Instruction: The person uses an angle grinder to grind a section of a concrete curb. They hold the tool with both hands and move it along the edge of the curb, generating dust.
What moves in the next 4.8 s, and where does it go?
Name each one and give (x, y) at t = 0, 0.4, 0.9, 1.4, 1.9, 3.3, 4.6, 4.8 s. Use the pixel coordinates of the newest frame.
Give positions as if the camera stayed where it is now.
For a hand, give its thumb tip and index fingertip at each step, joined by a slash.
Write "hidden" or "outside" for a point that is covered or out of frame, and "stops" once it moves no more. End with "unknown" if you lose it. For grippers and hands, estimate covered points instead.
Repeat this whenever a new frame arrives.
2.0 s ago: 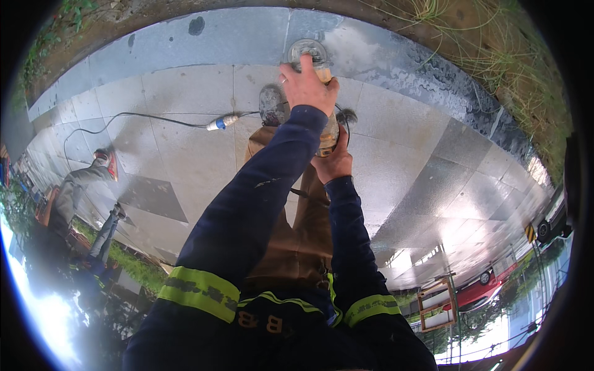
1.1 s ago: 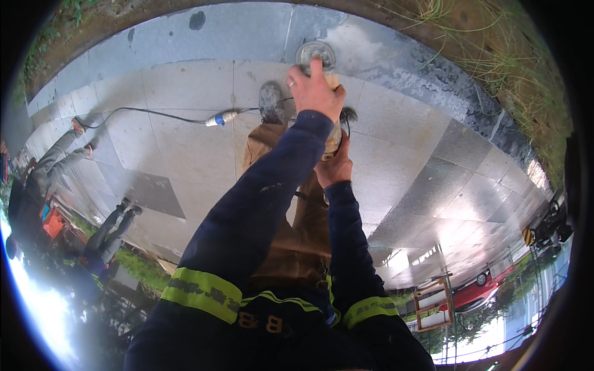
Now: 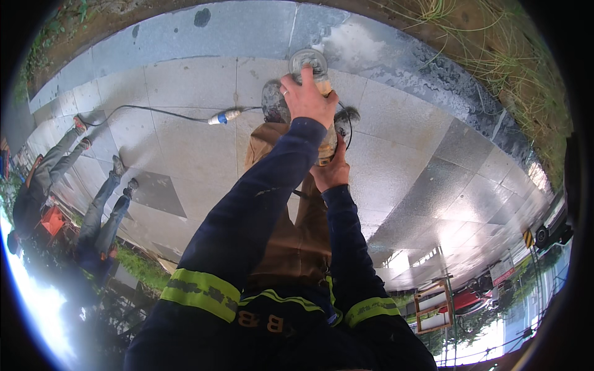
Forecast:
yellow corded angle grinder: (322, 88) (321, 87) (323, 91) (322, 93) (323, 94) (318, 97) (312, 98) (312, 99)
left hand: (329, 93)/(306, 65) (329, 92)/(305, 64) (329, 94)/(304, 67) (328, 98)/(305, 70) (330, 101)/(308, 74) (324, 101)/(302, 73) (320, 103)/(297, 76) (318, 104)/(296, 76)
right hand: (316, 160)/(338, 130) (311, 158)/(338, 131) (316, 161)/(337, 131) (313, 164)/(336, 135) (313, 166)/(336, 138) (308, 164)/(332, 136) (305, 168)/(327, 140) (303, 169)/(325, 140)

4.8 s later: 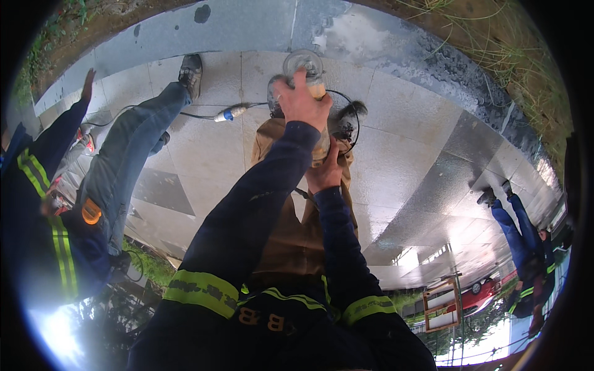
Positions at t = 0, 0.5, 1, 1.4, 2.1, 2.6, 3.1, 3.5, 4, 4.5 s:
yellow corded angle grinder: (316, 92) (320, 89) (325, 96) (330, 95) (333, 93) (328, 91) (325, 90) (328, 88) (330, 82) (324, 87)
left hand: (323, 97)/(299, 69) (328, 95)/(306, 67) (331, 100)/(310, 72) (334, 101)/(316, 72) (337, 100)/(318, 70) (338, 96)/(317, 68) (334, 92)/(311, 67) (334, 91)/(314, 66) (339, 89)/(317, 62) (332, 90)/(311, 62)
right hand: (309, 163)/(331, 134) (310, 160)/(334, 134) (308, 158)/(338, 135) (306, 158)/(338, 138) (310, 157)/(341, 136) (310, 157)/(340, 135) (312, 158)/(338, 132) (308, 152)/(338, 131) stops

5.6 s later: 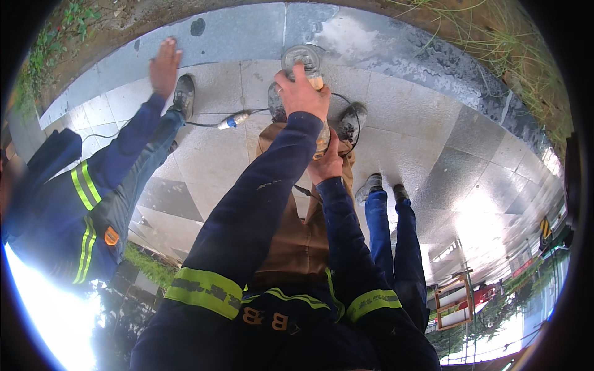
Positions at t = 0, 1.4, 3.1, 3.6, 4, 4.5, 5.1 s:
yellow corded angle grinder: (316, 84) (319, 82) (322, 75) (330, 68) (330, 63) (328, 66) (332, 58)
left hand: (323, 89)/(299, 65) (323, 85)/(301, 59) (332, 78)/(309, 52) (334, 72)/(312, 47) (336, 71)/(313, 45) (337, 69)/(315, 44) (340, 62)/(317, 37)
right hand: (308, 154)/(332, 129) (309, 149)/(333, 123) (308, 141)/(338, 118) (314, 137)/(342, 113) (317, 137)/(343, 112) (318, 136)/(344, 110) (317, 129)/(347, 105)

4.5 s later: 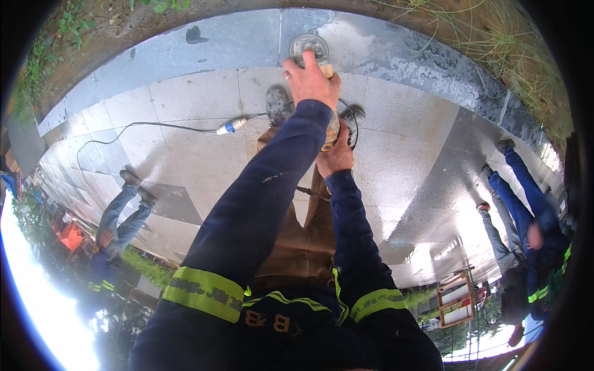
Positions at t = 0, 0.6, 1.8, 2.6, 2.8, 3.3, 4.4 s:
yellow corded angle grinder: (325, 72) (329, 64) (336, 55) (317, 67) (328, 81) (333, 98) (332, 108)
left hand: (334, 75)/(311, 50) (337, 68)/(313, 44) (341, 60)/(316, 37) (326, 69)/(296, 48) (335, 86)/(307, 61) (339, 103)/(316, 76) (338, 113)/(320, 87)
right hand: (316, 143)/(342, 116) (315, 136)/(344, 111) (327, 127)/(355, 101) (323, 137)/(343, 107) (327, 150)/(349, 123) (318, 161)/(345, 140) (311, 164)/(340, 147)

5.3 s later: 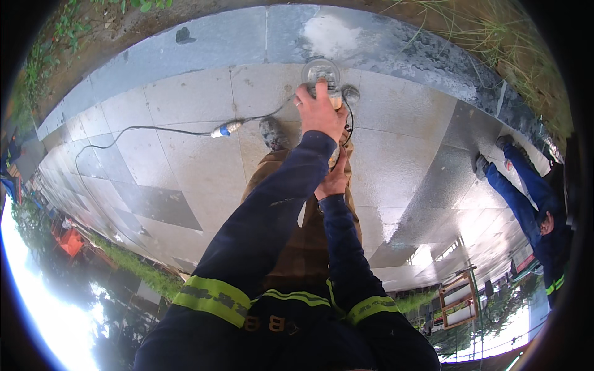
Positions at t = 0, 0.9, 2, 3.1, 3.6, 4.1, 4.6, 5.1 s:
yellow corded angle grinder: (333, 103) (325, 106) (342, 106) (331, 101) (314, 101) (312, 103) (325, 101) (326, 96)
right hand: (310, 163)/(342, 146) (303, 164)/(337, 147) (313, 163)/(347, 149) (308, 164)/(339, 145) (300, 165)/(327, 144) (300, 166)/(326, 144) (306, 165)/(332, 144) (310, 163)/(334, 140)

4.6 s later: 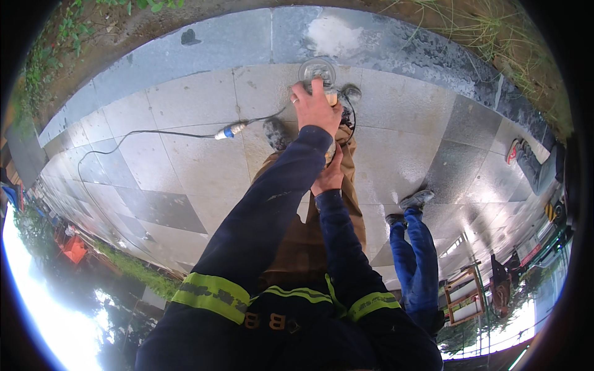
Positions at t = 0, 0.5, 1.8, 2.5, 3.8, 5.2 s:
yellow corded angle grinder: (329, 99) (331, 94) (319, 92) (317, 87) (321, 86) (321, 78)
left hand: (333, 104)/(314, 78) (337, 91)/(316, 74) (330, 90)/(308, 73) (327, 86)/(306, 69) (330, 83)/(303, 67) (332, 73)/(306, 59)
right hand: (313, 162)/(338, 141) (316, 161)/(340, 137) (313, 160)/(335, 134) (313, 159)/(334, 131) (321, 154)/(341, 125) (328, 145)/(344, 118)

